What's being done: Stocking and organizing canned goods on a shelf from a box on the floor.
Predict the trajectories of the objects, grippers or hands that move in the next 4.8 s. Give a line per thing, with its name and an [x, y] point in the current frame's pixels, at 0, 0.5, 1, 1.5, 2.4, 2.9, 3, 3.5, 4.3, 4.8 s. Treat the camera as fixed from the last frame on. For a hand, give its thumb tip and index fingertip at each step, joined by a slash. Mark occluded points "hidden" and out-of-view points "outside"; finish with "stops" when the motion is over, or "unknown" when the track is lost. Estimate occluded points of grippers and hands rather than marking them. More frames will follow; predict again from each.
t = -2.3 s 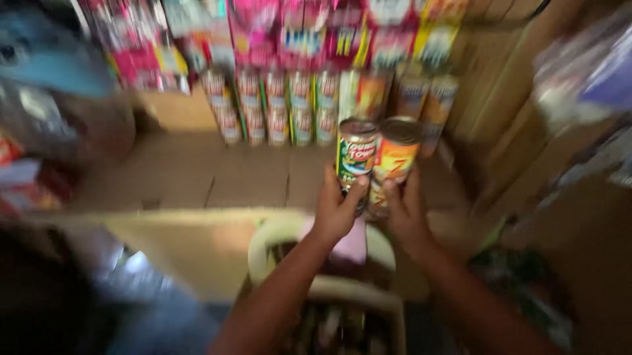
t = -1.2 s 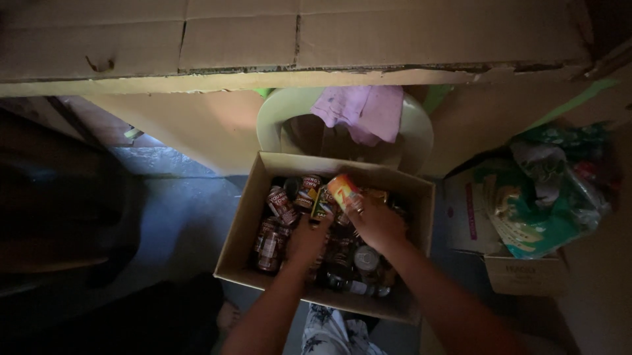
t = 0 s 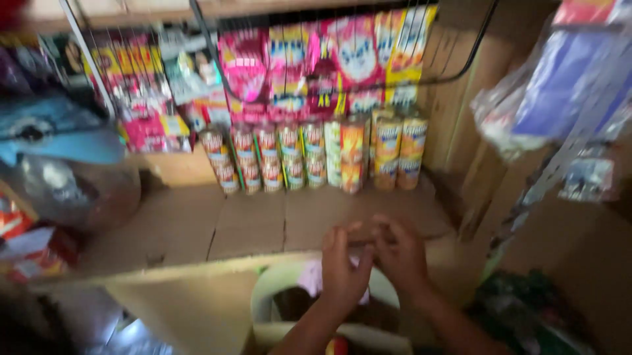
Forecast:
pair of orange Lucky 7 cans: [353, 156] [351, 150] [348, 150] [347, 153] [346, 156] [346, 160] [347, 161] [351, 168] [359, 187] [329, 310]
pair of yellow Argentina cans: [386, 154] [387, 149] [384, 146] [376, 149] [374, 153] [375, 157] [377, 159] [378, 164] [395, 199] [372, 328]
left hand: [369, 248]/[357, 226] [370, 185]/[338, 160] [363, 183]/[330, 159] [366, 183]/[328, 161] [358, 172]/[339, 155] [356, 166]/[349, 155] [356, 166]/[351, 157] [354, 167]/[352, 154] [366, 196]/[362, 187] [338, 324]/[331, 312]
right hand: [374, 236]/[373, 223] [384, 179]/[405, 161] [371, 171]/[403, 150] [371, 172]/[403, 148] [369, 167]/[393, 151] [366, 168]/[390, 155] [367, 168]/[391, 153] [372, 168]/[387, 157] [387, 203]/[392, 195] [367, 332]/[370, 321]

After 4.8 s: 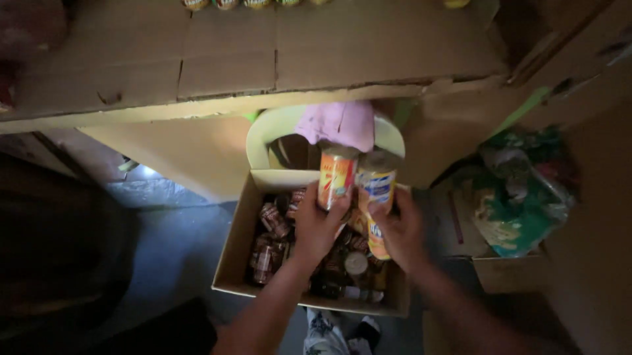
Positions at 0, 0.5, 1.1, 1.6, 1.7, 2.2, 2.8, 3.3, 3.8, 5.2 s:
pair of orange Lucky 7 cans: [336, 182] [335, 197] [348, 195] [356, 189] stops
pair of yellow Argentina cans: [378, 200] [370, 221] [368, 209] hidden hidden hidden hidden hidden hidden hidden
left hand: [346, 197]/[337, 185] [347, 209]/[323, 207] [359, 226]/[325, 202] [356, 206]/[337, 181] [367, 190]/[351, 168] [410, 42]/[389, 3] outside [405, 14]/outside [426, 23]/outside outside
right hand: [376, 206]/[379, 195] [361, 212]/[371, 221] [361, 237]/[376, 209] [366, 213]/[371, 188] [378, 189]/[379, 161] [456, 22]/outside outside outside outside outside

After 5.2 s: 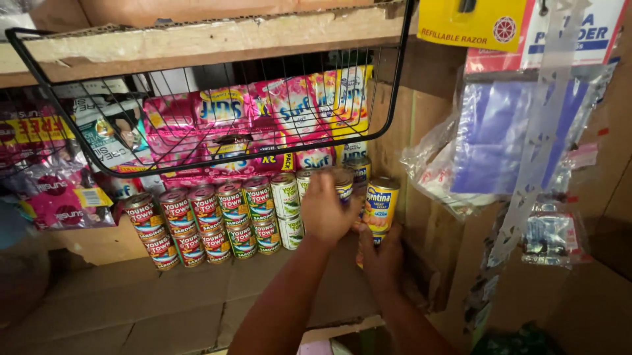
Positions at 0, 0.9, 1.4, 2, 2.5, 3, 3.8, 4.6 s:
pair of yellow Argentina cans: [378, 217] [372, 214] [372, 213] [377, 214] [369, 244] outside outside hidden
pair of yellow Argentina cans: [342, 192] [339, 229] [342, 225] [342, 228] [333, 274] outside outside hidden
left hand: [356, 197]/[339, 175] [351, 255]/[350, 228] [354, 230]/[352, 215] [354, 230]/[344, 220] [340, 291]/[330, 254] outside outside [327, 247]/[331, 224]
right hand: [361, 226]/[375, 227] [357, 224]/[377, 220] [357, 223]/[371, 224] [361, 225]/[376, 225] [352, 265]/[365, 251] outside outside [357, 228]/[363, 203]

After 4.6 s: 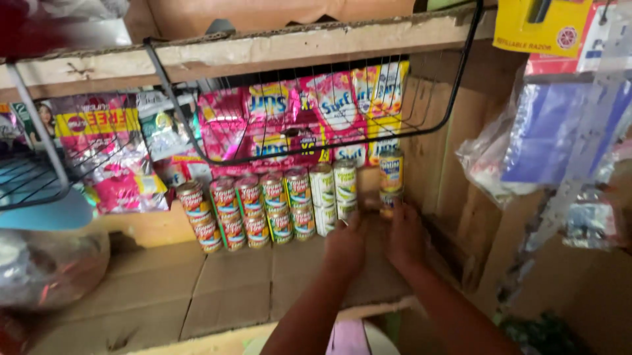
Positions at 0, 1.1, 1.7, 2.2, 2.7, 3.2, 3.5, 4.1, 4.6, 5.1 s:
yellow Argentina can: [391, 170] [391, 176] [394, 182] [382, 241] [376, 235] [370, 229] [367, 225] [373, 223] [349, 284] outside
pair of white Young's Town cans: [347, 192] [346, 197] [358, 208] [351, 223] [350, 227] [354, 221] [398, 207] [350, 246] [341, 324] outside
left hand: [356, 243]/[360, 222] [367, 229]/[366, 219] [373, 258]/[376, 246] [361, 275]/[365, 269] [358, 280]/[363, 278] [349, 286]/[367, 278] [371, 262]/[349, 229] [332, 235]/[329, 229] [323, 281]/[332, 282] outside
right hand: [386, 226]/[393, 202] [384, 213]/[381, 190] [381, 200]/[401, 196] [376, 264]/[378, 245] [372, 229]/[371, 217] [357, 226]/[356, 207] [411, 207]/[399, 202] [356, 244]/[371, 237] [372, 319]/[369, 309] outside

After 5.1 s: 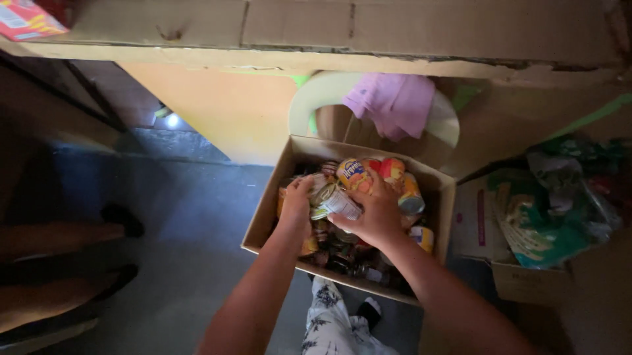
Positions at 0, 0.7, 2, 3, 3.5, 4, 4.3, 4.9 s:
yellow Argentina can: [354, 176] hidden hidden hidden hidden [368, 173] stops
yellow Argentina can: outside outside outside outside outside [417, 124] [339, 204] hidden
pair of white Young's Town cans: outside outside outside outside [496, 0] [465, 151] [386, 231] [355, 204]
left hand: [311, 176]/[311, 174] [382, 152]/[377, 129] [477, 11]/outside outside outside [430, 133]/[404, 100] [350, 204]/[329, 197] [365, 265]/[362, 244]
right hand: [333, 219]/[348, 196] [384, 155]/[387, 137] outside outside outside [468, 155]/[464, 137] [382, 237]/[388, 221] [367, 273]/[375, 243]

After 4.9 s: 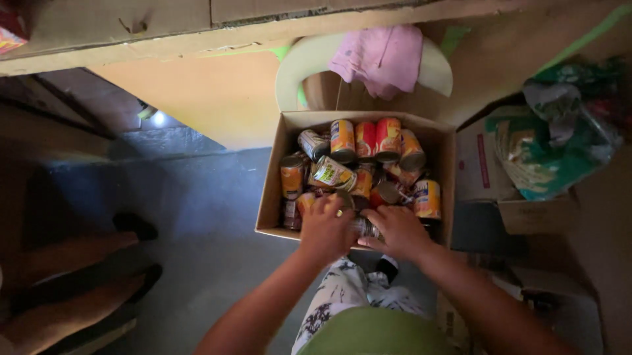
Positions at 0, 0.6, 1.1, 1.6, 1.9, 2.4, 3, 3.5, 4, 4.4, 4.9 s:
pair of green Young's Town sardine cans: outside outside outside outside outside outside outside outside outside outside [416, 215]
pair of green Young's Town sardine cans: outside outside outside outside outside outside outside outside outside outside [345, 194]
left hand: [357, 234]/[350, 214] [348, 159]/[356, 151] outside outside outside outside outside outside outside outside [357, 220]/[334, 186]
right hand: [361, 241]/[365, 211] [384, 145]/[388, 124] outside outside outside outside outside outside outside outside [424, 208]/[421, 193]

